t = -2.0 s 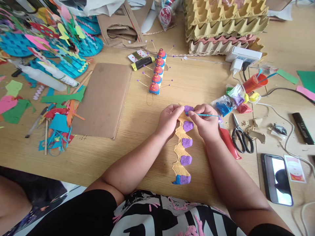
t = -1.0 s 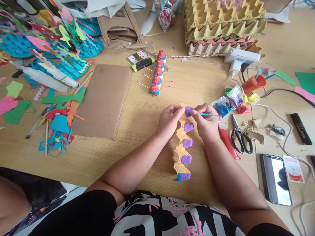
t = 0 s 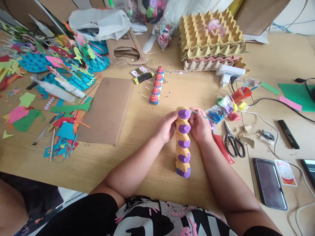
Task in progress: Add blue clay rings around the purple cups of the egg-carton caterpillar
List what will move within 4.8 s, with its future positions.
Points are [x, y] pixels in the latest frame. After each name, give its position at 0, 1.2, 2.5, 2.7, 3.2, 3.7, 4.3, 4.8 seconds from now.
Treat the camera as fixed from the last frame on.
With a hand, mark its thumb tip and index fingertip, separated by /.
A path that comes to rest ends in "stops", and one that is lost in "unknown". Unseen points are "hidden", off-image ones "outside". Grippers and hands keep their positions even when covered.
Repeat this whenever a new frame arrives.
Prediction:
left hand: [180, 110]/[180, 116] [183, 112]/[183, 117] [184, 116]/[182, 116] [184, 116]/[182, 116] [184, 115]/[181, 117] stops
right hand: [197, 108]/[192, 111] [193, 115]/[188, 119] [194, 115]/[188, 115] [194, 115]/[187, 115] [193, 115]/[187, 116] [193, 115]/[189, 119] stops

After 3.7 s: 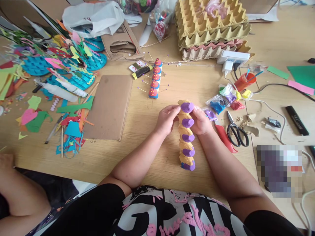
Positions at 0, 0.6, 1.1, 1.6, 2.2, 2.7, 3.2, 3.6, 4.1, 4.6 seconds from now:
yellow egg-carton caterpillar with purple cups: [187, 136] [188, 137] [187, 137] [186, 138] [184, 137] [184, 137] [183, 141] [182, 143] [181, 141] [180, 137]
left hand: [182, 105]/[180, 109] [181, 106]/[177, 111] [181, 105]/[178, 110] [180, 104]/[173, 113] [179, 103]/[181, 110] [180, 104]/[186, 107] [181, 105]/[184, 109] [185, 107]/[185, 114] [184, 105]/[186, 111] [177, 100]/[183, 110]
right hand: [193, 106]/[189, 111] [192, 107]/[188, 112] [192, 107]/[187, 111] [190, 108]/[187, 114] [192, 107]/[188, 112] [195, 106]/[188, 111] [193, 106]/[187, 113] [190, 109]/[190, 115] [189, 109]/[189, 115] [194, 105]/[196, 107]

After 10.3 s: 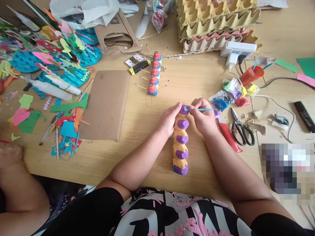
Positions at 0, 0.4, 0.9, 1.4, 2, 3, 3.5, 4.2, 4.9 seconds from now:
left hand: [183, 97]/[186, 109] [183, 97]/[186, 109] [184, 98]/[186, 109] [176, 92]/[184, 106] [179, 95]/[188, 105] [182, 101]/[187, 105] stops
right hand: [188, 106]/[195, 112] [190, 105]/[196, 111] [190, 104]/[196, 111] [200, 94]/[196, 102] [189, 104]/[186, 110] [188, 106]/[187, 110] [188, 104]/[188, 112] [188, 102]/[187, 112] [186, 107]/[187, 112]

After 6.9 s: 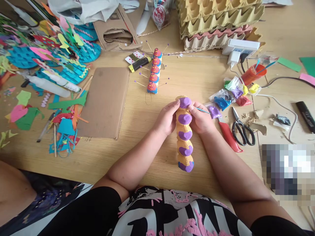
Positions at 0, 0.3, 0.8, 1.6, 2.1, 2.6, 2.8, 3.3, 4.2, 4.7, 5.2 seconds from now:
left hand: [181, 95]/[185, 102] [181, 95]/[185, 103] [181, 96]/[186, 102] [179, 95]/[184, 103] [181, 93]/[188, 102] [189, 103]/[190, 107] [190, 105]/[188, 109] [183, 98]/[185, 107] [184, 100]/[181, 111] [183, 101]/[176, 113] [184, 104]/[180, 114]
right hand: [188, 105]/[187, 108] [188, 104]/[188, 110] [189, 102]/[188, 110] [182, 108]/[188, 113] [191, 104]/[189, 109] [197, 101]/[189, 106] [197, 101]/[188, 107] [195, 104]/[187, 109] [195, 104]/[187, 108] [193, 104]/[186, 109] [196, 102]/[187, 105]

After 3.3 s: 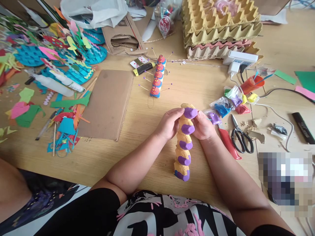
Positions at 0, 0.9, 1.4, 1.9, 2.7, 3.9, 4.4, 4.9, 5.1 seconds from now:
thin blue sculpting tool: hidden hidden hidden hidden hidden [196, 114] [204, 117] stops
left hand: [186, 104]/[186, 113] [186, 106]/[182, 116] [185, 107]/[178, 118] [186, 110]/[182, 119] [184, 104]/[182, 116] [182, 99]/[189, 109] [182, 99]/[189, 109] [186, 101]/[185, 110] [185, 103]/[185, 111]
right hand: [197, 111]/[188, 114] [196, 110]/[188, 114] [195, 110]/[187, 115] [197, 108]/[189, 111] [194, 113]/[191, 119] [195, 105]/[187, 114] [194, 109]/[188, 115] [192, 110]/[190, 114] [187, 112]/[189, 116]

